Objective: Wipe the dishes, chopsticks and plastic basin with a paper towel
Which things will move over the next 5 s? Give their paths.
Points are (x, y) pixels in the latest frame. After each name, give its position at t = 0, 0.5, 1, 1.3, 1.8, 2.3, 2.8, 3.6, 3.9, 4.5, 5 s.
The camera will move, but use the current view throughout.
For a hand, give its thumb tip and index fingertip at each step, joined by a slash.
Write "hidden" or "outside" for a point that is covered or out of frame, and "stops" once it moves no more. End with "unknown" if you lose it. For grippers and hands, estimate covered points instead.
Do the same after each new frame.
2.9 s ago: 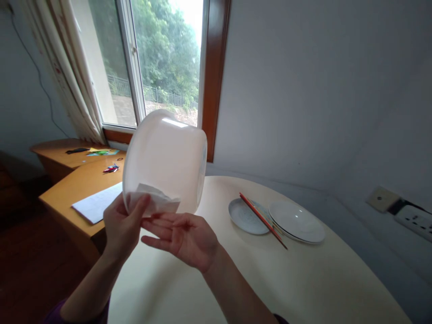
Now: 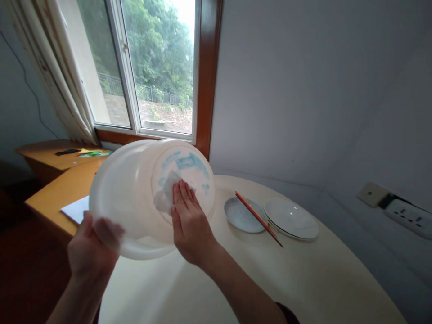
translucent white plastic basin: (150, 198) (166, 187) (178, 180) (184, 176) (186, 182) (187, 182) (183, 181) stops
white paper towel: (167, 192) (198, 197) (221, 255) (222, 258) (221, 259) (226, 259) (233, 253) (232, 253) (232, 255) (230, 248) (232, 247)
pair of red-brown chopsticks: (258, 218) (258, 218) (258, 218) (258, 218) (258, 218) (258, 218) (258, 218) (250, 208) (250, 206) (281, 224) (331, 277)
right hand: (174, 209)/(174, 184) (206, 208)/(192, 187) (235, 273)/(218, 249) (235, 276)/(219, 253) (234, 277)/(219, 253) (234, 274)/(219, 254) (234, 260)/(225, 252) (251, 211)/(251, 198) (250, 208)/(249, 204) (280, 222)/(269, 214) (329, 279)/(312, 262)

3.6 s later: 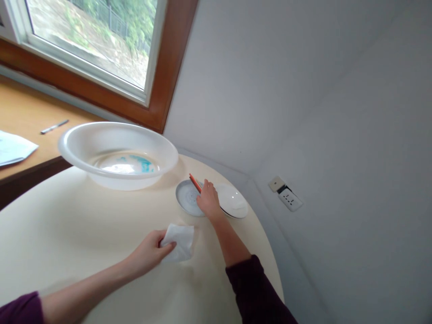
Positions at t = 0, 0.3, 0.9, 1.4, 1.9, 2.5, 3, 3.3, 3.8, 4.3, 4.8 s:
white paper towel: (179, 243) (179, 245) (177, 237) (180, 237) (180, 238) (180, 237) (181, 237) (179, 230) (169, 222) (169, 225) (171, 231)
pair of red-brown chopsticks: (202, 192) (202, 189) (229, 211) (248, 243) (246, 240) (247, 242) (245, 243) (246, 248) stops
blue-patterned plate: (193, 198) (193, 198) (193, 198) (193, 198) (193, 198) (193, 198) (193, 198) (193, 198) (199, 200) (189, 221) (179, 236)
left hand: (180, 245)/(179, 249) (179, 245)/(180, 249) (177, 239)/(178, 243) (183, 237)/(181, 243) (182, 238)/(181, 243) (182, 237)/(181, 243) (182, 236)/(181, 242) (182, 230)/(179, 235) (174, 223)/(169, 225) (170, 226)/(167, 224) (167, 231)/(169, 231)
right hand: (203, 195)/(204, 183) (201, 192)/(201, 188) (229, 209)/(221, 202) (248, 245)/(239, 234) (244, 241)/(236, 230) (243, 241)/(236, 228) (238, 241)/(237, 226) (218, 235)/(213, 221) (190, 232)/(189, 215) (172, 275)/(167, 254) (170, 303)/(160, 297)

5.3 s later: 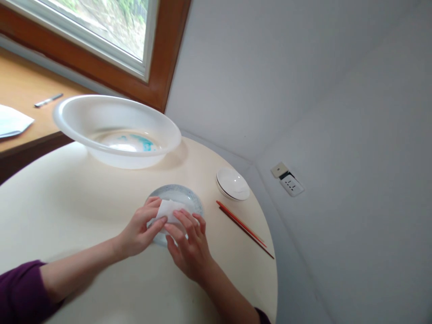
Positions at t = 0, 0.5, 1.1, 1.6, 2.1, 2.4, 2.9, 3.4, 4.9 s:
white paper towel: (169, 213) (170, 211) (172, 218) (173, 217) (176, 200) (169, 201) (164, 235) (183, 207) (197, 219)
left hand: (167, 217)/(170, 228) (164, 216)/(171, 223) (152, 191)/(151, 176) (155, 199)/(158, 191) (159, 198)/(159, 191) (158, 195)/(158, 191) (154, 198)/(158, 195) stops
right hand: (172, 234)/(165, 227) (178, 233)/(165, 222) (173, 236)/(168, 221) (178, 227)/(173, 222) (174, 205)/(178, 199) (156, 210)/(154, 204) (168, 239)/(158, 241) (182, 217)/(180, 211) (201, 218)/(199, 210)

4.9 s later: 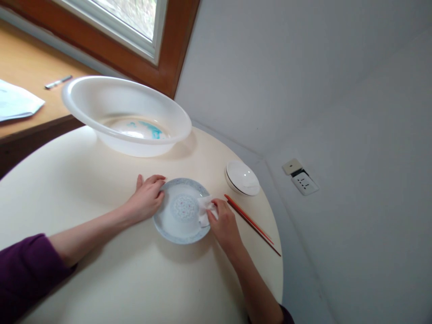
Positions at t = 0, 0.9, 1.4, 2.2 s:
white paper towel: (206, 211) (206, 203) (215, 195) (214, 193)
blue-patterned plate: (182, 211) (181, 211) (203, 181) (192, 190)
left hand: (162, 190)/(169, 187) (172, 177)/(173, 176) (185, 201)/(191, 186) (166, 199)/(173, 193)
right hand: (210, 210)/(208, 202) (203, 202)/(203, 212) (212, 191)/(207, 191) (211, 191)/(204, 196)

